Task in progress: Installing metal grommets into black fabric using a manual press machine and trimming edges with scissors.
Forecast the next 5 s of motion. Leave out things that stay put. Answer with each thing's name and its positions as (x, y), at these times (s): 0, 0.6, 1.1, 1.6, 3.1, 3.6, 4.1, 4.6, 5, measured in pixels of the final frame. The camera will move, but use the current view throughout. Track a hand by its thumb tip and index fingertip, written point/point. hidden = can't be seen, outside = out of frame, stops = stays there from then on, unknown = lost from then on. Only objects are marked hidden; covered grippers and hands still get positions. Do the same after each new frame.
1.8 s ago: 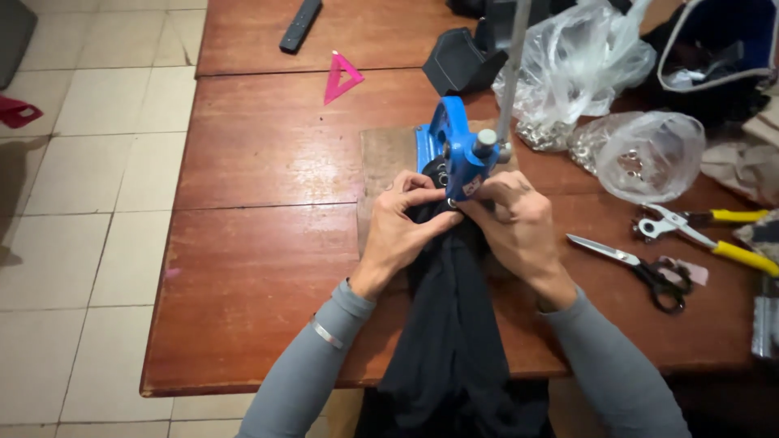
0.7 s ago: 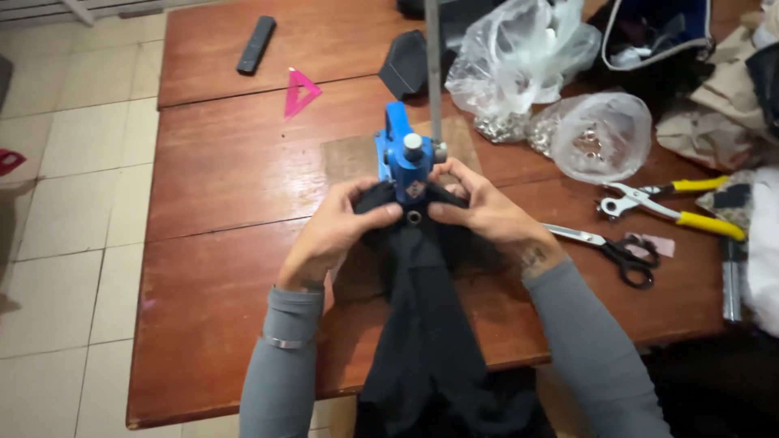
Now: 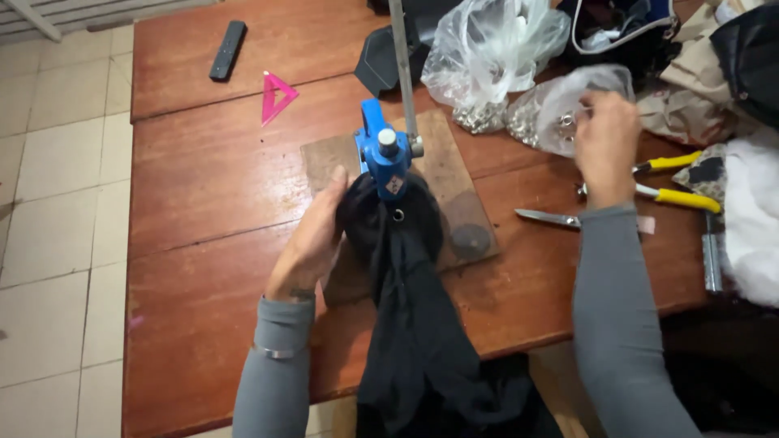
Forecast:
black fabric garment with grommets: (416, 310) (409, 316) (431, 343) (405, 341) (424, 379) (421, 373) (420, 367) (415, 367) (413, 374)
metal grommet: hidden hidden (530, 133) (431, 190) (390, 212) stops
left hand: (356, 183)/(385, 183) (366, 188)/(364, 166) (417, 347)/(423, 342) (380, 229)/(359, 202) (421, 325)/(424, 324) (417, 323)/(420, 321) (415, 319)/(419, 316) stops
right hand: (575, 120)/(578, 110) (572, 127)/(582, 125) (538, 133)/(541, 124) (436, 197)/(437, 184) (481, 86)/(454, 66) (467, 76)/(456, 69) (451, 59)/(452, 51) (440, 65)/(442, 59) (501, 35)/(500, 29)

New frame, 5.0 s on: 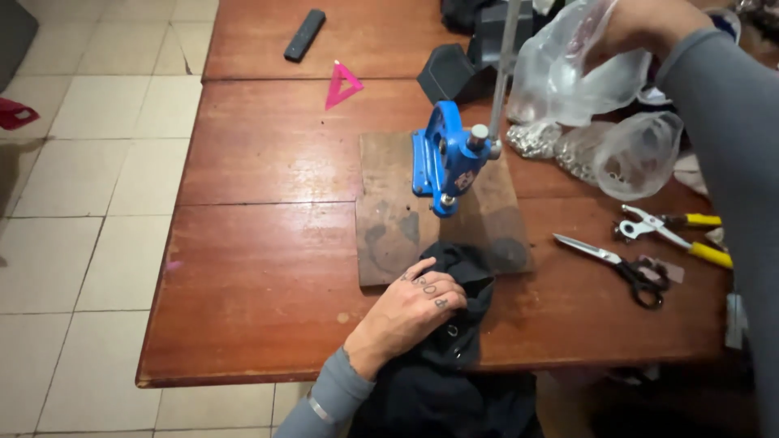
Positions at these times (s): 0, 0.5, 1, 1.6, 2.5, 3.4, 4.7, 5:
black fabric garment with grommets: (448, 359) (445, 360) (445, 352) (456, 350) (455, 334) (452, 320) (444, 308) (441, 310)
large clear plastic bag of washers: (566, 75) (585, 87) stops
left hand: (453, 310)/(460, 309) (454, 315)/(462, 308) (445, 282)/(450, 258) (431, 307)/(438, 288) (460, 247)/(464, 227) (440, 214)/(445, 198) (432, 226)/(420, 229) (414, 200)/(412, 209)
right hand: (583, 69)/(581, 64) (506, 149)/(496, 140) (496, 168)/(492, 155) (486, 222)/(479, 207) (484, 251)/(481, 227) (479, 223)/(479, 210) (485, 231)/(490, 235) (493, 193)/(490, 200)

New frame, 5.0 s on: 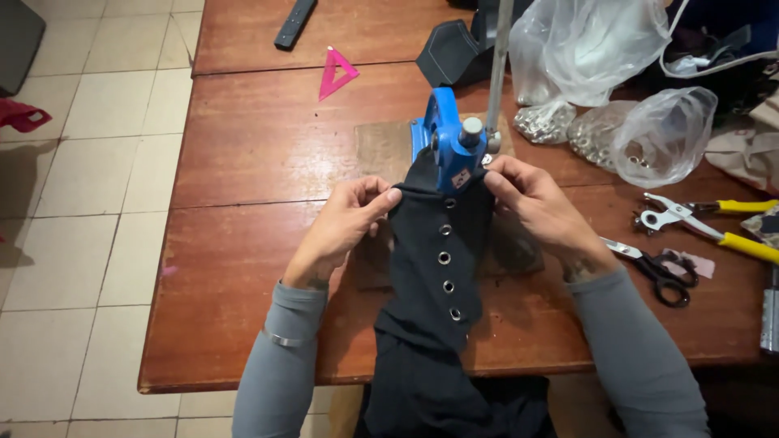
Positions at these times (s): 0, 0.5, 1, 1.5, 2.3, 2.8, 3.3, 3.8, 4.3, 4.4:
black fabric garment with grommets: (432, 310) (434, 307) (429, 296) (434, 294) (435, 300) (427, 299) stops
left hand: (398, 193)/(397, 203) (395, 200)/(387, 218) (392, 165)/(386, 186) (393, 139)/(385, 164) (420, 214)/(427, 218) (400, 177)/(395, 176) (421, 213)/(412, 192) (426, 216)/(416, 193) (417, 196)/(416, 186) (418, 184)/(416, 176)
right hand: (486, 180)/(483, 188) (478, 177)/(474, 188) (476, 147)/(463, 145) (460, 119)/(460, 122) (480, 215)/(466, 200) (479, 178)/(468, 167) (460, 223)/(467, 203) (469, 208)/(472, 208) (471, 199)/(474, 185) (475, 184)/(478, 176)

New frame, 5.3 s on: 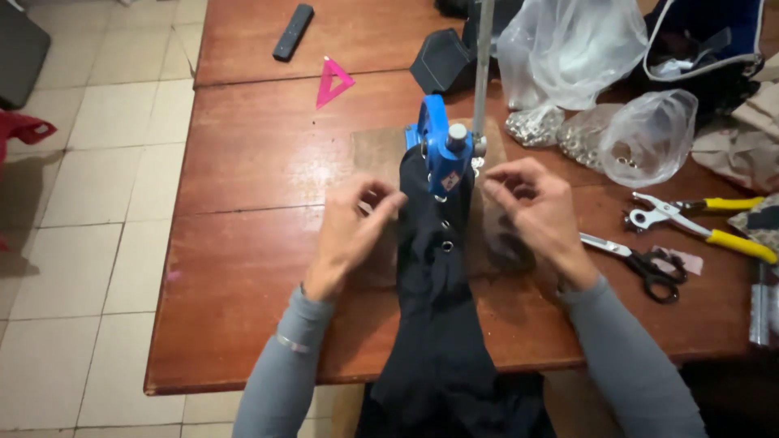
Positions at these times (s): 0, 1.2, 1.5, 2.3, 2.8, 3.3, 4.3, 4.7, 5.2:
black fabric garment with grommets: (436, 304) (437, 295) (436, 293) (438, 318) (437, 322) (435, 325) (433, 327) (440, 325) (435, 321)
left hand: (398, 200)/(391, 195) (429, 193)/(424, 138) (426, 200)/(433, 177) (419, 273)/(428, 270) (418, 271)/(423, 271) (418, 270)/(423, 269) (411, 260)/(426, 248) (410, 246)/(427, 239) (405, 227)/(416, 223)
right hand: (488, 188)/(491, 177) (453, 185)/(442, 165) (450, 188)/(438, 163) (482, 282)/(474, 265) (455, 261)/(444, 249) (449, 268)/(445, 253) (458, 286)/(446, 241) (482, 240)/(455, 232) (482, 226)/(451, 217)

